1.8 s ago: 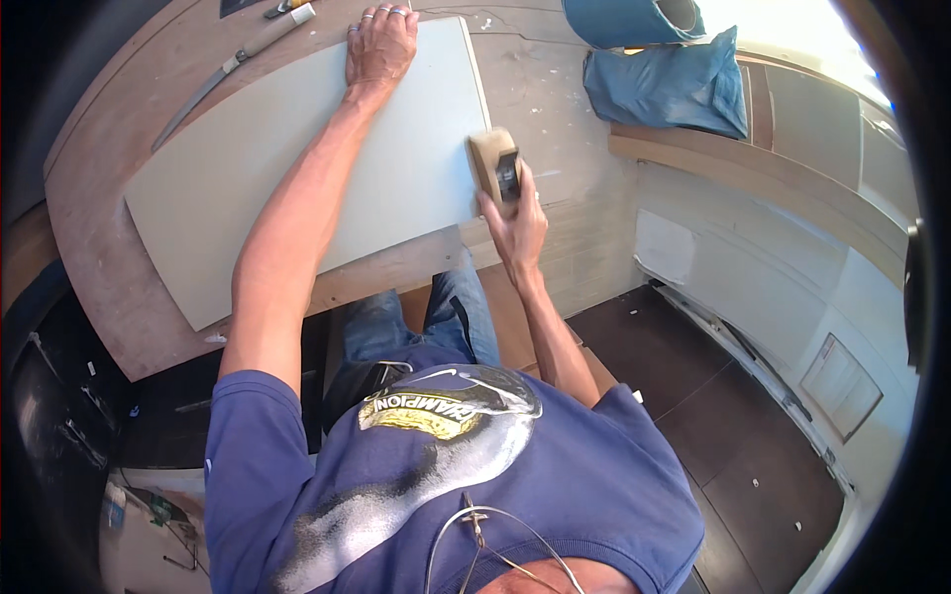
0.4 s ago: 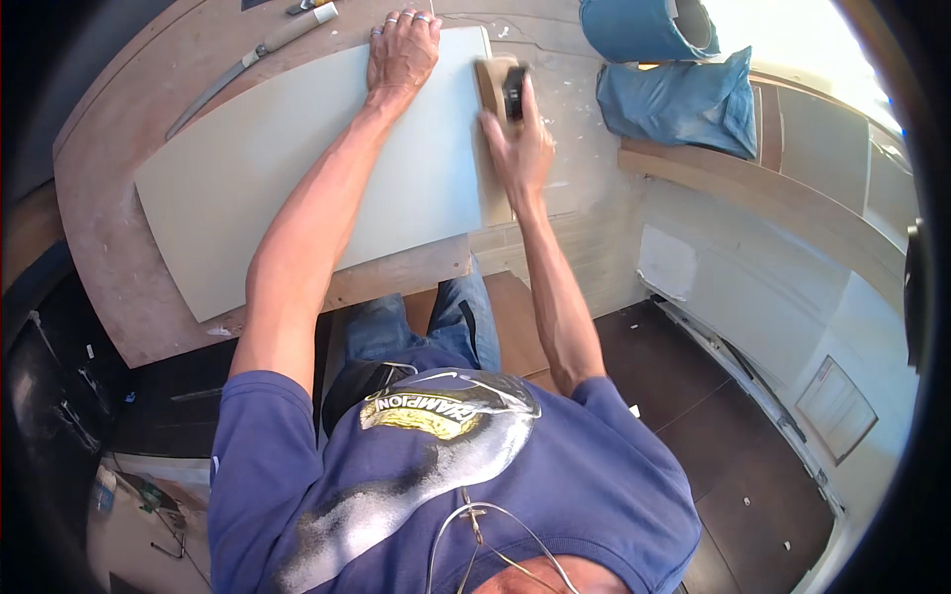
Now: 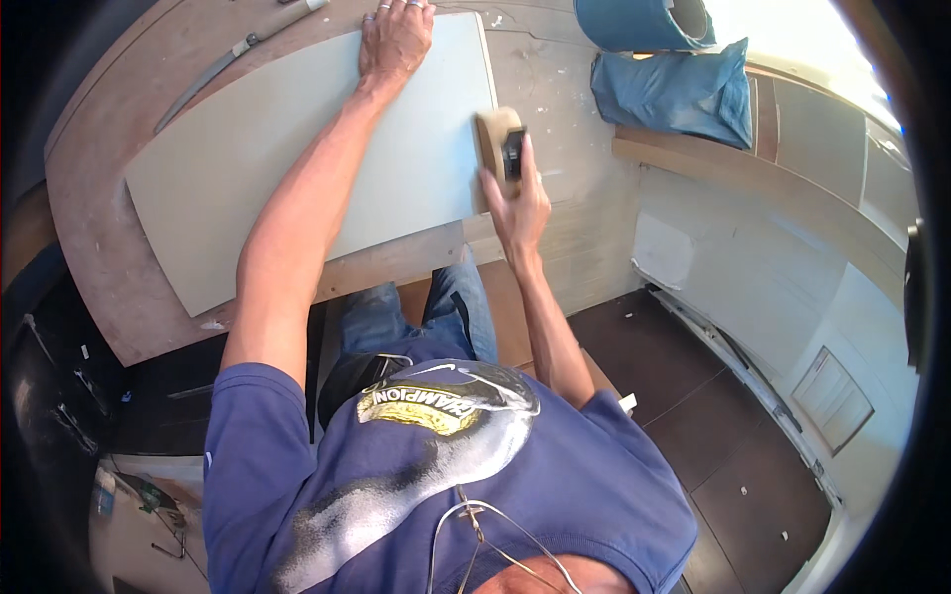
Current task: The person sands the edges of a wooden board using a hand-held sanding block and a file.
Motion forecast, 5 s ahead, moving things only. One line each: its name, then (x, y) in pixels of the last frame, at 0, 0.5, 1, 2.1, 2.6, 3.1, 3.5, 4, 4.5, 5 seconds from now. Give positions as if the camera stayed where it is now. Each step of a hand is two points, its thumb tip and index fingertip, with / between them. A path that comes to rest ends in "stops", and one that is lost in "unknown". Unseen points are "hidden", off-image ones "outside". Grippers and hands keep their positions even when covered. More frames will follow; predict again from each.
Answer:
wooden hand plane (sanding block): (502, 148) (491, 100) (569, 223) (528, 24) outside (623, 10) outside outside outside outside
left hand: (427, 9)/(417, 10) (432, 9)/(422, 10) (476, 86)/(475, 57) (539, 22)/(556, 20) (653, 62)/(594, 4) (688, 91)/(637, 25) (666, 17)/outside outside (443, 19)/(427, 22) (543, 131)/(508, 124)
right hand: (483, 161)/(527, 122) (481, 131)/(525, 91) (546, 239)/(589, 223) (556, 63)/(584, 6) (641, 49)/(606, 25) (690, 88)/(660, 70) (688, 19)/(674, 10) outside outside outside

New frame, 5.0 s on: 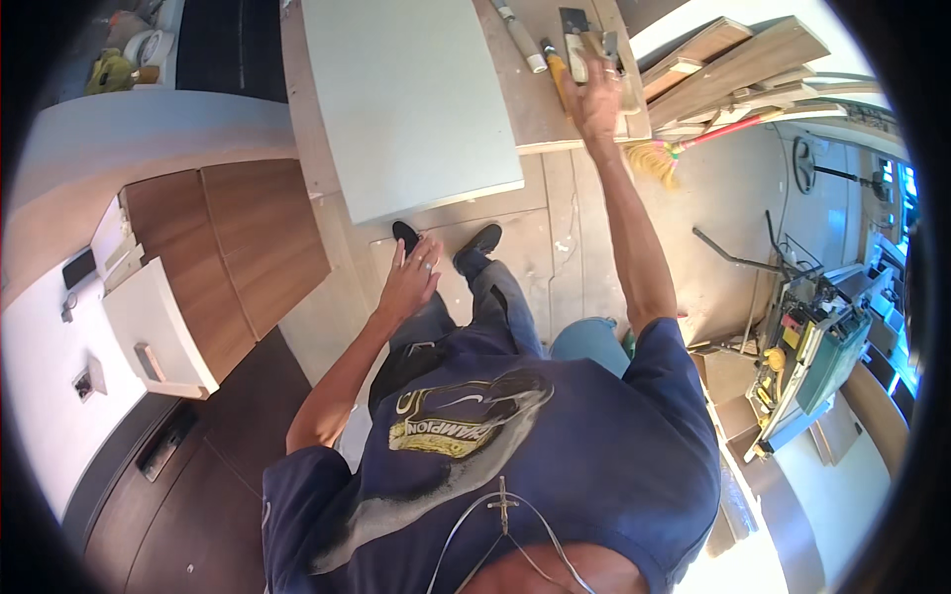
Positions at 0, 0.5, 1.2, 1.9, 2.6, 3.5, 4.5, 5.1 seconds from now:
metal file with white handle: (510, 21) (478, 98) (432, 228) (392, 196) (382, 188) (371, 210) (374, 199) (362, 204)
left hand: (434, 274)/(435, 242) (409, 237)/(417, 212) (370, 103)/(368, 84) (355, 100)/(356, 76) stops
right hand: (558, 69)/(576, 48) (526, 25)/(538, 12) (424, 262)/(431, 258) (406, 233)/(407, 209) (400, 225)/(404, 205) (389, 245)/(395, 226) (390, 234)/(396, 214) (381, 239)/(387, 219)

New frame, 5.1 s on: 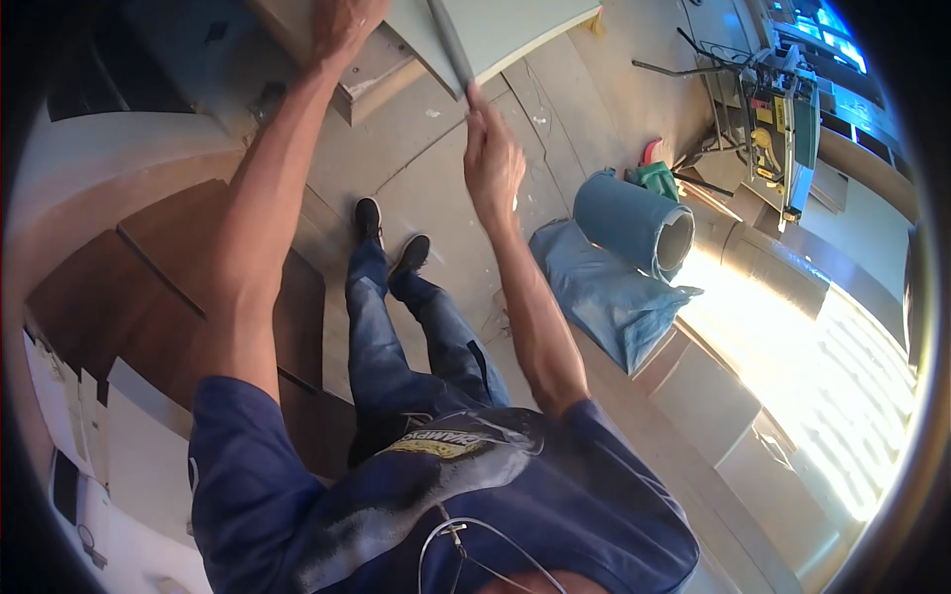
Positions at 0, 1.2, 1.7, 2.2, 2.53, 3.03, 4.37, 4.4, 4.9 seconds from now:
metal file with white handle: (459, 62) (459, 68) (448, 78) (494, 29) (506, 28) (502, 29) (503, 13) (498, 10) (511, 58)
right hand: (478, 116)/(477, 87) (480, 119)/(477, 89) (481, 129)/(479, 102) (504, 90)/(502, 63) (517, 78)/(515, 53) (516, 84)/(515, 57) (516, 82)/(514, 54) (515, 73)/(512, 45) (531, 100)/(529, 75)

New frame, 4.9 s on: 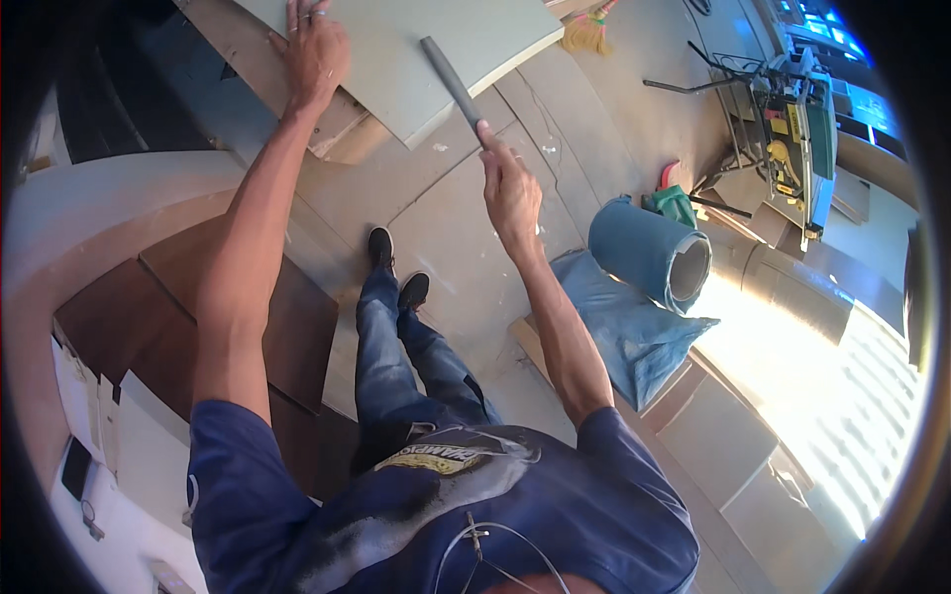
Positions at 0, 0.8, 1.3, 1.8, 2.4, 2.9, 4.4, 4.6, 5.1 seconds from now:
metal file with white handle: (462, 98) (468, 43) (465, 85) (544, 118) (532, 93) (480, 32) (523, 42) (517, 57) (528, 39)
left hand: (324, 26)/outside (321, 28)/outside (322, 32)/(313, 5) (383, 63)/(375, 30) (408, 137)/(423, 109) (400, 7)/outside outside outside outside
right hand: (487, 139)/(483, 113) (489, 98)/(483, 72) (492, 120)/(486, 95) (542, 163)/(549, 138) (539, 151)/(544, 121) (507, 97)/(499, 65) (538, 97)/(539, 65) (531, 112)/(531, 78) (543, 88)/(542, 58)

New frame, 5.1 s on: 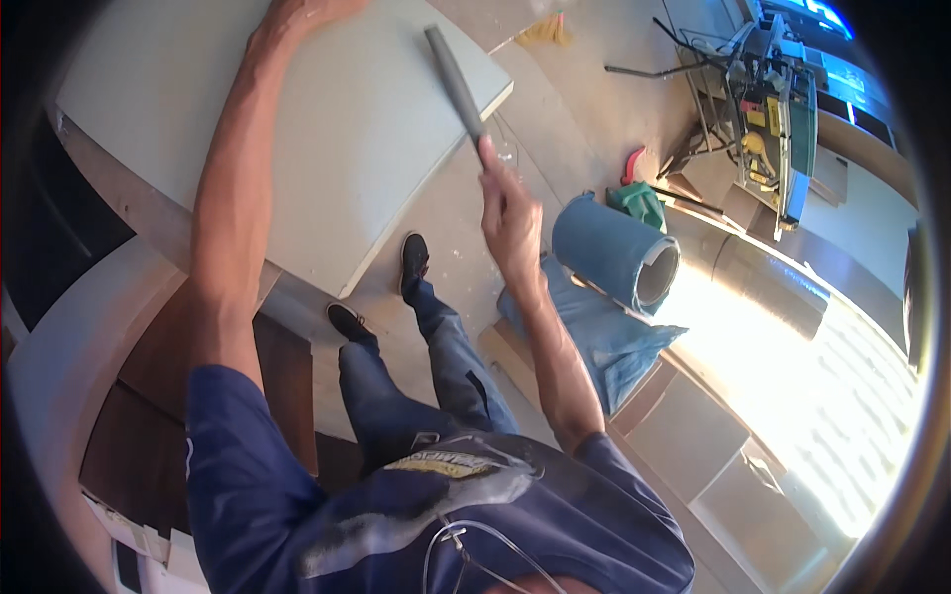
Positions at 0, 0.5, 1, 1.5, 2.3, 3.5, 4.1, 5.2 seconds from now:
metal file with white handle: (467, 107) (484, 64) (467, 105) (479, 41) (483, 88) (489, 42) (475, 66) (499, 43)
right hand: (489, 174)/(486, 136) (511, 147)/(507, 110) (513, 153)/(509, 116) (506, 120)/(500, 80) (503, 143)/(498, 107) (515, 118)/(511, 80) (515, 142)/(513, 105) (520, 126)/(519, 89)

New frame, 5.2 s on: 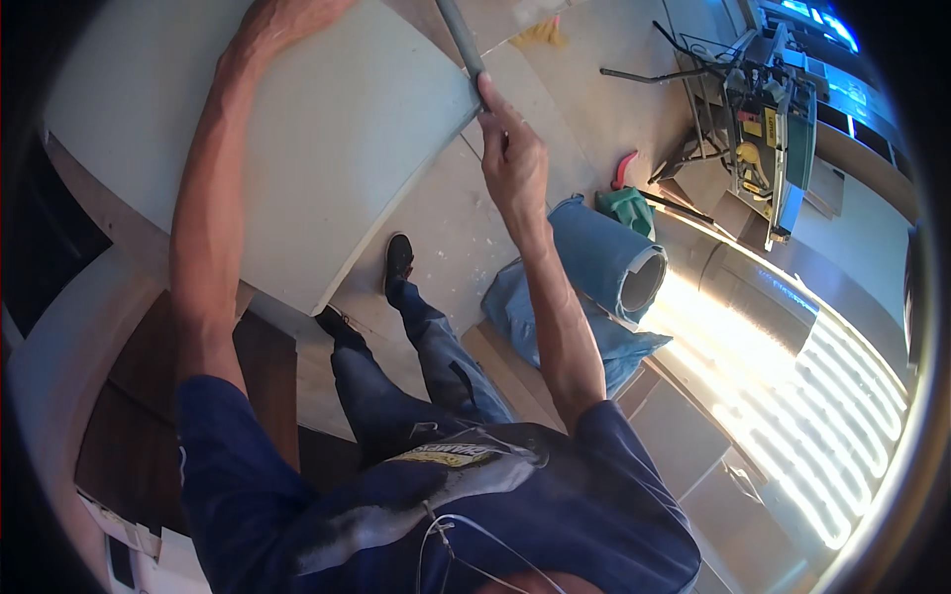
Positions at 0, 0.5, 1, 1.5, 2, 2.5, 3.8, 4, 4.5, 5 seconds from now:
metal file with white handle: (467, 49) (432, 102) (444, 64) (425, 114) (417, 74) (432, 95) (403, 82) (406, 142) (411, 84) (392, 164)
right hand: (489, 137)/(487, 98) (474, 171)/(468, 132) (463, 150)/(460, 107) (444, 181)/(437, 138) (449, 162)/(444, 118) (457, 169)/(451, 127) (453, 173)/(446, 127) (431, 207)/(423, 166) (433, 170)/(427, 123) (421, 222)/(412, 183)

